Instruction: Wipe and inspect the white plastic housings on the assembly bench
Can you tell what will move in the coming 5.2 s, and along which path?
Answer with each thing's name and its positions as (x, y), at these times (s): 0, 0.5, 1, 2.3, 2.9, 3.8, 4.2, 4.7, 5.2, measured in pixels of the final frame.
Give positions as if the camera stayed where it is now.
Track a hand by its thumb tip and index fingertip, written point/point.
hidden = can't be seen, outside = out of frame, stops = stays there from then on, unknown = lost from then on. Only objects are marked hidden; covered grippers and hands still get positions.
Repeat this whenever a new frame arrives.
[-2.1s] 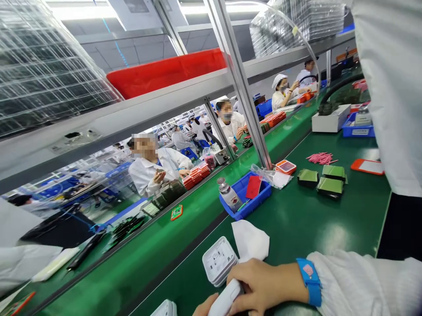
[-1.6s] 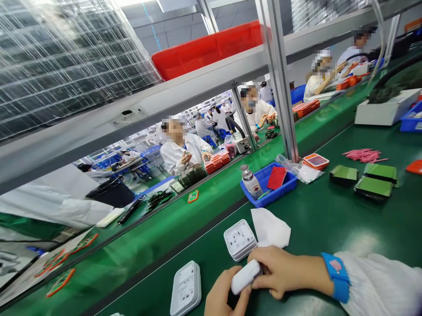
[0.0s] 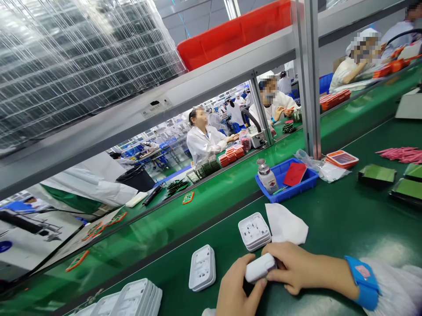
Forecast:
white plastic housing: (260, 268) (261, 269) (260, 267) (258, 253) (259, 258) (219, 259) (198, 267) (200, 260) (196, 263)
white plastic housing: (254, 229) (254, 229) (254, 229) (254, 229) (254, 229) (254, 229) (254, 229) (255, 230) (257, 272)
left hand: (260, 281)/(256, 258) (262, 277)/(256, 280) (260, 275)/(257, 276) unknown
right hand: (274, 278)/(270, 268) (274, 278)/(270, 268) (272, 276)/(268, 266) (268, 268)/(266, 258) (266, 257)/(264, 251) (268, 249)/(262, 243) (268, 237)/(263, 229) (267, 231)/(267, 233) (267, 259)/(270, 264)

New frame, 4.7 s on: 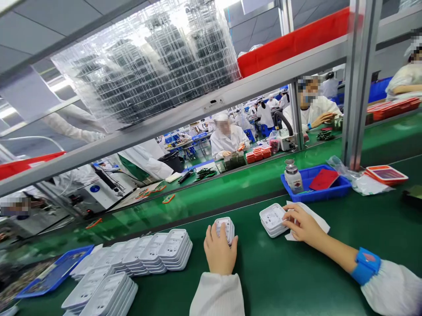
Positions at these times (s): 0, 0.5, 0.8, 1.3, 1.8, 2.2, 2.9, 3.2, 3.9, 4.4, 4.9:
white plastic housing: (274, 217) (273, 244) (272, 243) (274, 245) (271, 242) (272, 241) (269, 236) (254, 229) (258, 230) (261, 232) (221, 224)
left hand: (230, 235)/(223, 224) (271, 248)/(260, 225) (274, 248)/(269, 235) (276, 251)/(273, 237) (270, 242)/(268, 238) (264, 231)/(272, 239) (257, 229)/(270, 235) (244, 225)/(250, 226) (247, 225)/(256, 226) (252, 225)/(260, 231) (229, 229)/(227, 232)
right hand: (285, 221)/(285, 223) (283, 237)/(284, 242) (279, 244)/(280, 243) (279, 247)/(276, 243) (276, 240)/(279, 248) (278, 236)/(283, 248) (276, 233)/(282, 247) (275, 252)/(276, 254) (281, 263)/(266, 231) (280, 267)/(268, 257) (283, 270)/(277, 267)

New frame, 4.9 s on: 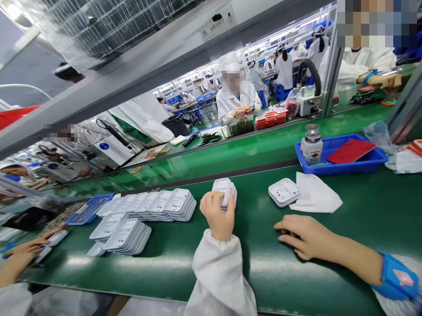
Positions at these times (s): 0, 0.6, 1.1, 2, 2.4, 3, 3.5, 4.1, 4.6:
white plastic housing: (223, 190) (225, 189) (225, 189) (202, 200) stops
stack of white plastic housings: (226, 198) (226, 198) (227, 195) (204, 207) stops
white plastic housing: (284, 190) (284, 190) (284, 190) (284, 190) (284, 190) (279, 190) (279, 195) stops
left hand: (231, 195)/(229, 197) (231, 197)/(221, 188) (236, 200)/(207, 184) (212, 212)/(182, 201) (221, 206)/(196, 198) (282, 204)/(279, 194) (280, 203)/(277, 194) (279, 204)/(277, 201) (279, 209)/(277, 197)
right hand: (282, 236)/(276, 232) (284, 236)/(277, 232) (284, 237)/(279, 233) (293, 210)/(289, 201) (294, 198)/(293, 193) (291, 199)/(290, 182) (286, 206)/(285, 188) (287, 209)/(285, 192) (289, 206)/(286, 193)

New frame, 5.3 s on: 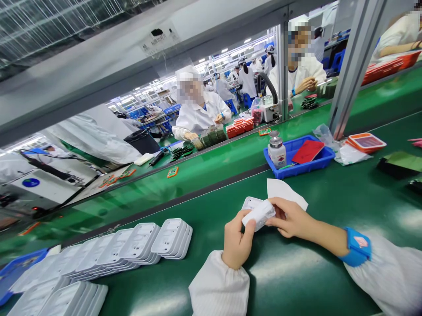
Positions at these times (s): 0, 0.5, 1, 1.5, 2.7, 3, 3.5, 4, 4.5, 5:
white plastic housing: (259, 215) (264, 217) (263, 217) (263, 216) (261, 222) stops
left hand: (252, 219)/(256, 216) (263, 224)/(260, 207) (260, 221)/(258, 207) (258, 221)/(259, 210) (252, 211)/(257, 209) stops
right hand: (266, 221)/(264, 210) (269, 220)/(275, 217) (272, 218)/(269, 216) (272, 212)/(275, 220) (270, 220)/(280, 231) (270, 222)/(279, 233) (272, 225)/(278, 234) stops

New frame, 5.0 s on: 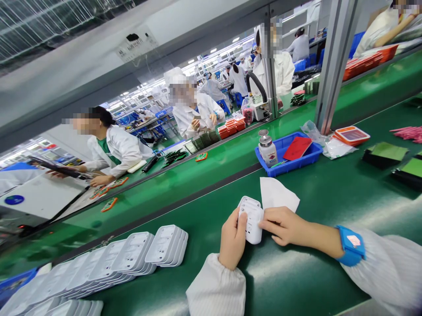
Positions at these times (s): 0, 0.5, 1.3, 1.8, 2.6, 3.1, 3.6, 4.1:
white plastic housing: (252, 224) (252, 221) (251, 215) stops
left hand: (245, 213)/(250, 209) (243, 212)/(244, 206) (237, 210)/(241, 203) (237, 209)/(241, 204) (242, 210)/(243, 203) (249, 217)/(242, 202) stops
right hand: (263, 226)/(272, 232) (257, 218)/(265, 220) (255, 223)/(258, 213) (256, 223)/(253, 210) (257, 220)/(251, 205) stops

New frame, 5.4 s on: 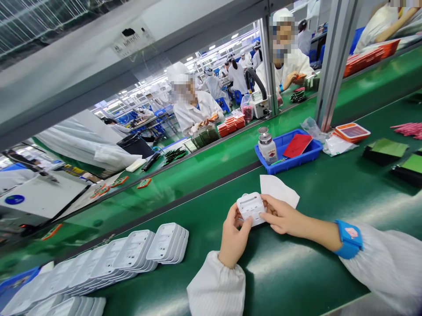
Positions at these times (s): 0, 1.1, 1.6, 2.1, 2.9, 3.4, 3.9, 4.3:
white plastic housing: (252, 210) (251, 210) (252, 209) (252, 210) (253, 210) (256, 209) (256, 211) (160, 228)
left hand: (250, 216)/(245, 201) (250, 218)/(247, 201) (251, 219)/(246, 200) (251, 220)/(248, 203) (251, 220)/(248, 204) (253, 222)/(252, 206) (252, 223)/(249, 214) (169, 235)/(168, 218)

